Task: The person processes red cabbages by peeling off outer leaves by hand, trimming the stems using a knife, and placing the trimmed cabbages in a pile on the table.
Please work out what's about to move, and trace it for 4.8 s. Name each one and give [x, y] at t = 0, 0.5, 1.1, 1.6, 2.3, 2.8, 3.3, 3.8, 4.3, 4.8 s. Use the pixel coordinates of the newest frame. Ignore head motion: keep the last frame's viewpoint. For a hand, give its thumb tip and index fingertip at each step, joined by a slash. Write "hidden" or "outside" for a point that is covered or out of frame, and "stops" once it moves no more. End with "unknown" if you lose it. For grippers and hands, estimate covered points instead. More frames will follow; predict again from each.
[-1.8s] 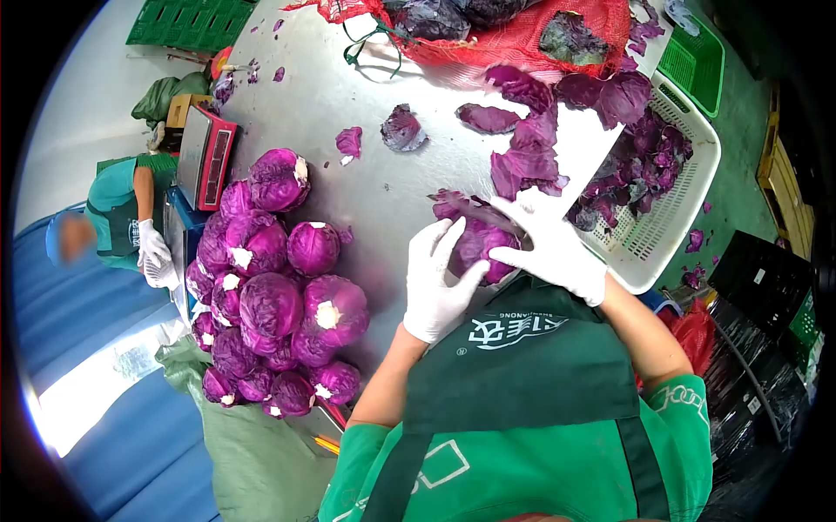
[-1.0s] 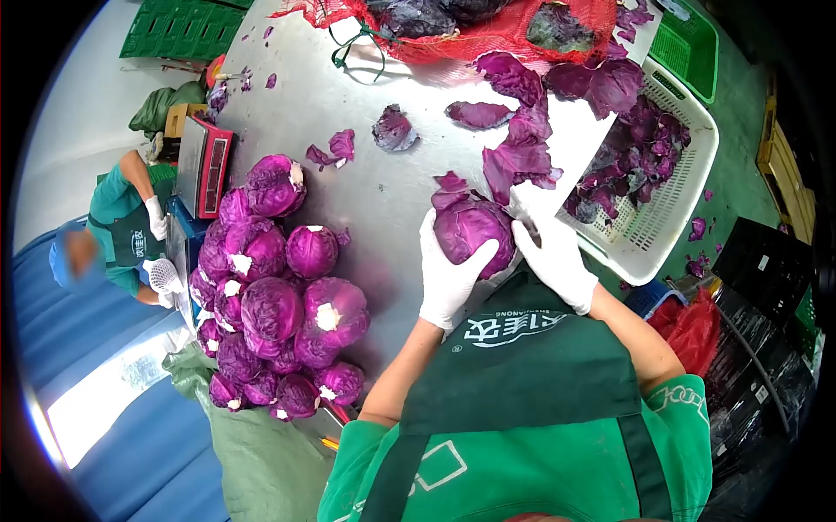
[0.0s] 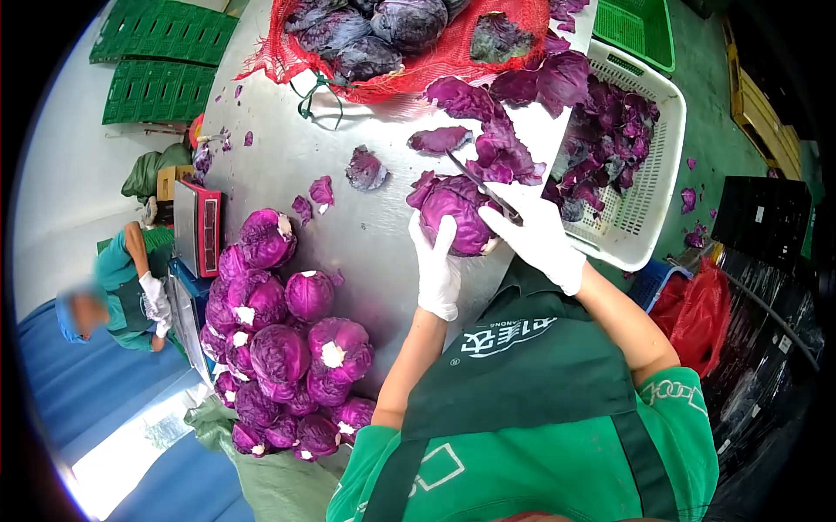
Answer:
large red cabbage: [458, 217] [473, 218] [455, 235] [438, 245] [468, 239] [407, 259] [272, 325] [160, 414] [196, 357] [196, 354]
knife with wooden handle: [486, 188] [533, 157] [543, 141] [552, 128] [534, 163] [520, 191] [444, 178] [434, 170] [423, 191] [524, 141]
heap of loose purple cabbage leaves: [499, 128] [499, 128] [499, 128] [499, 128] [499, 128] [499, 128] [499, 128] [499, 128] [499, 128] [557, 87]
left hand: [446, 218]/[425, 200] [463, 221]/[430, 197] [460, 244]/[419, 205] [450, 249]/[404, 219] [485, 271]/[432, 214] [405, 268]/[429, 226] [276, 325]/[294, 271] [174, 379]/[154, 398] [213, 360]/[195, 361] [188, 236]/[173, 219]
right hand: [486, 215]/[487, 186] [544, 178]/[543, 168] [472, 225]/[480, 204] [549, 141]/[552, 127] [554, 114]/[574, 80] [501, 190]/[500, 184] [445, 206]/[444, 202] [429, 189]/[426, 189] [414, 199]/[413, 191] [507, 130]/[515, 98]

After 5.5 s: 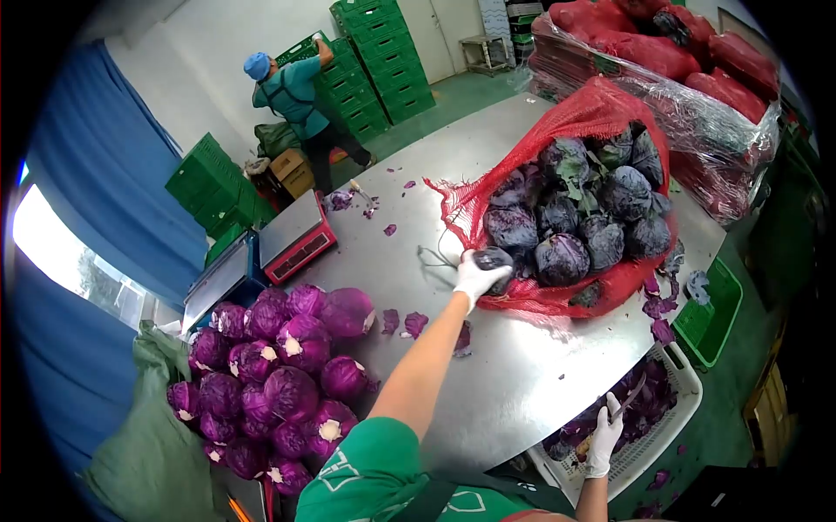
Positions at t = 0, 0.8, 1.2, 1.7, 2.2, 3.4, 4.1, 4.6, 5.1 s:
knife with wooden handle: [624, 406] [556, 412] [559, 427] [538, 445] [540, 410] [550, 406] [536, 431] [578, 457] hidden
small dark red cabbage: [492, 266] [522, 413] [512, 429] [525, 421] [505, 420] [514, 414] [526, 415] [549, 456] hidden
left hand: [508, 270]/[477, 252] [512, 410]/[516, 382] [512, 447]/[508, 396] [532, 438]/[522, 403] [518, 430]/[507, 388] [521, 435]/[498, 385] [525, 441]/[514, 387] [554, 450]/[547, 430] unknown
right hand: [603, 409]/[610, 395] [535, 421]/[545, 402] [555, 444]/[570, 422] [540, 456]/[542, 450] [533, 430]/[543, 407] [540, 428]/[546, 419] [531, 439]/[546, 419] [578, 453]/[566, 443] unknown

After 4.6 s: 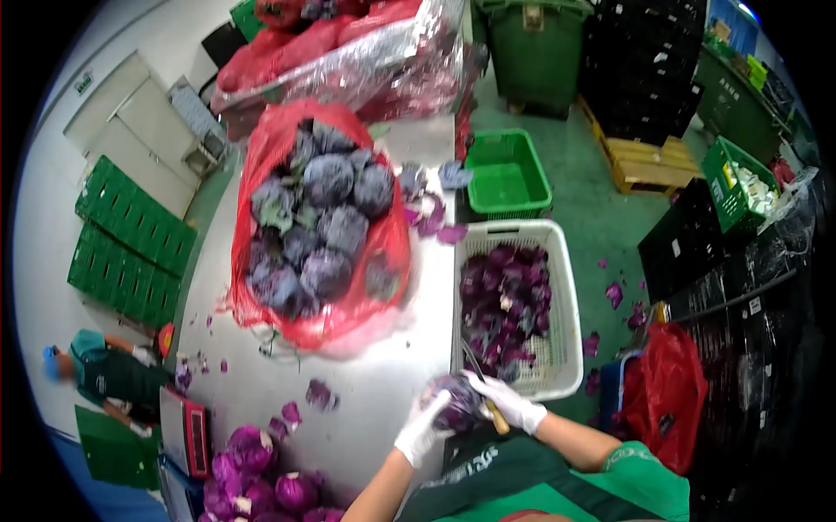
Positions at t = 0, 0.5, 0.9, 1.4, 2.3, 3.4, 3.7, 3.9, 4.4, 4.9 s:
knife with wooden handle: [479, 378] outside [481, 209] [440, 314] [365, 298] [456, 380] [450, 383] [443, 377] [406, 381] [410, 374]
small dark red cabbage: [455, 402] outside hidden hidden hidden hidden hidden hidden hidden hidden
medium red cabbage: [325, 274] [325, 274] [325, 274] [328, 271] [341, 314] [424, 387] [425, 387] [427, 387] [404, 406] [404, 414]
left hand: [448, 396]/[439, 386] [541, 35]/outside [378, 308]/[368, 291] [324, 244]/[301, 250] [329, 318]/[315, 329] [438, 396]/[404, 364] [437, 394]/[405, 365] [438, 394]/[405, 364] [415, 423]/[375, 385] [416, 436]/[371, 404]
right hand: [472, 377]/[460, 380] outside [462, 221]/[461, 218] [425, 328]/[422, 329] [345, 298]/[349, 297] [462, 390]/[468, 386] [459, 395]/[465, 389] [453, 385]/[457, 377] [424, 393]/[409, 376] [415, 396]/[416, 384]

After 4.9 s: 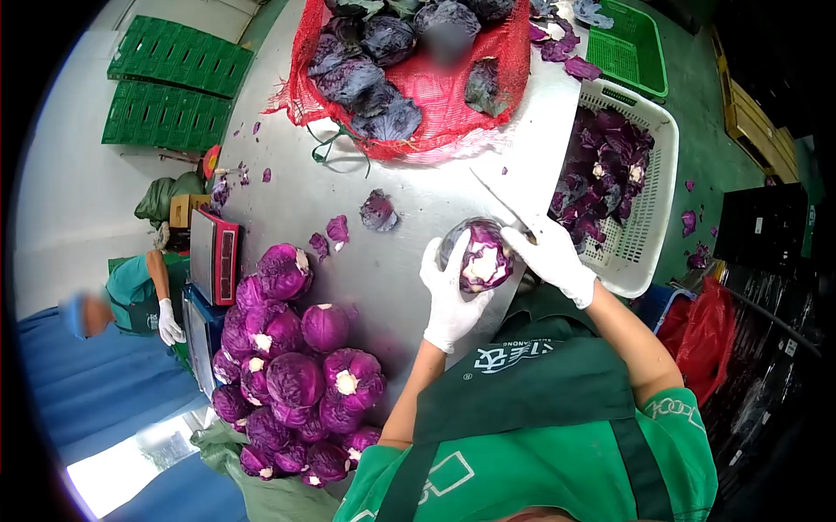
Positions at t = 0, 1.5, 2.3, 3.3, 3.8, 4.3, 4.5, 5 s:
knife with wooden handle: [507, 209] [515, 232] [534, 211] [485, 247] [482, 254] [478, 261] [509, 247] [529, 211]
medium red cabbage: [478, 256] [485, 243] [478, 259] [476, 258] [483, 259] [471, 260] [473, 260] [462, 274]
left hand: [489, 290]/[451, 235] [497, 255]/[456, 215] [483, 267]/[442, 231] [488, 266]/[448, 235] [490, 274]/[457, 234] [480, 272]/[439, 242] [480, 270]/[443, 241] [463, 278]/[430, 268]
right hand: [507, 239]/[509, 225] [519, 235]/[516, 207] [532, 217]/[534, 189] [501, 257]/[492, 224] [505, 184]/[506, 176] [499, 276]/[494, 242] [513, 241]/[509, 237] [522, 220]/[526, 195]

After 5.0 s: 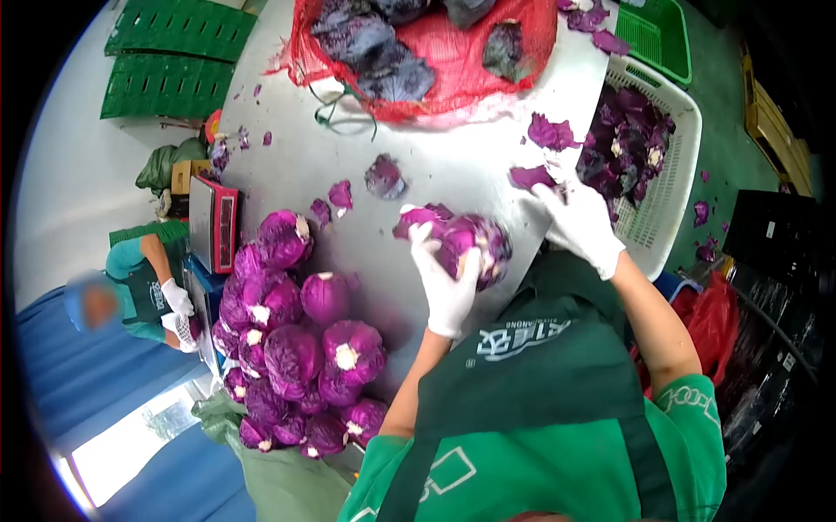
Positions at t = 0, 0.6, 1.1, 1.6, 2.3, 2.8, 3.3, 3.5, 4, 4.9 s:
knife with wooden handle: [549, 187] [515, 182] [530, 166] [512, 196] [486, 239] [483, 228] [520, 170] [512, 187] [485, 237] [524, 133]
left hand: [473, 254]/[439, 242] [493, 260]/[459, 226] [485, 265]/[457, 231] [469, 258]/[445, 236] [467, 245]/[442, 227] [479, 239]/[442, 225] [470, 246]/[443, 224] [485, 250]/[449, 217] [508, 265]/[443, 217] [489, 279]/[445, 231]
right hand: [541, 197]/[546, 170] [526, 202]/[524, 186] [524, 178]/[529, 145] [521, 238]/[518, 216] [507, 260]/[503, 218] [507, 245]/[499, 207] [529, 179]/[529, 171] [532, 182]/[527, 154] [505, 252]/[498, 208] [524, 158]/[533, 132]

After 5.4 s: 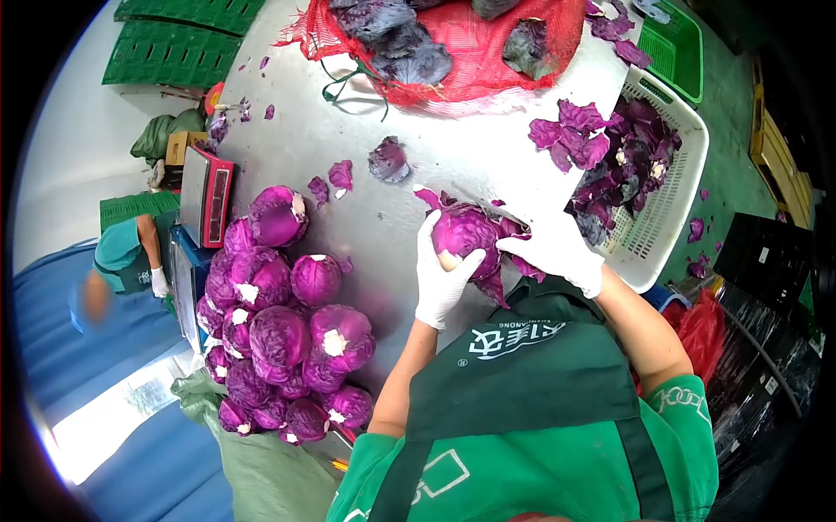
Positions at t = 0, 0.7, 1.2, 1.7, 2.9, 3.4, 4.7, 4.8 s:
knife with wooden handle: [496, 211] [514, 211] [495, 221] [557, 166] [556, 188] [509, 224] [545, 183] [537, 190]
medium red cabbage: [466, 243] [492, 235] [495, 219] [512, 227] [495, 228] [498, 226] [463, 239] [464, 237]
left hand: [481, 250]/[437, 211] [513, 263]/[464, 207] [517, 245]/[467, 189] [531, 248]/[485, 191] [511, 250]/[468, 197] [514, 246]/[493, 187] [455, 238]/[429, 219] [456, 237]/[423, 224]
right hand: [501, 245]/[504, 200] [532, 234]/[530, 207] [521, 241]/[517, 198] [558, 175]/[553, 163] [553, 200]/[549, 173] [527, 226]/[521, 206] [537, 195]/[538, 169] [529, 193]/[542, 167]

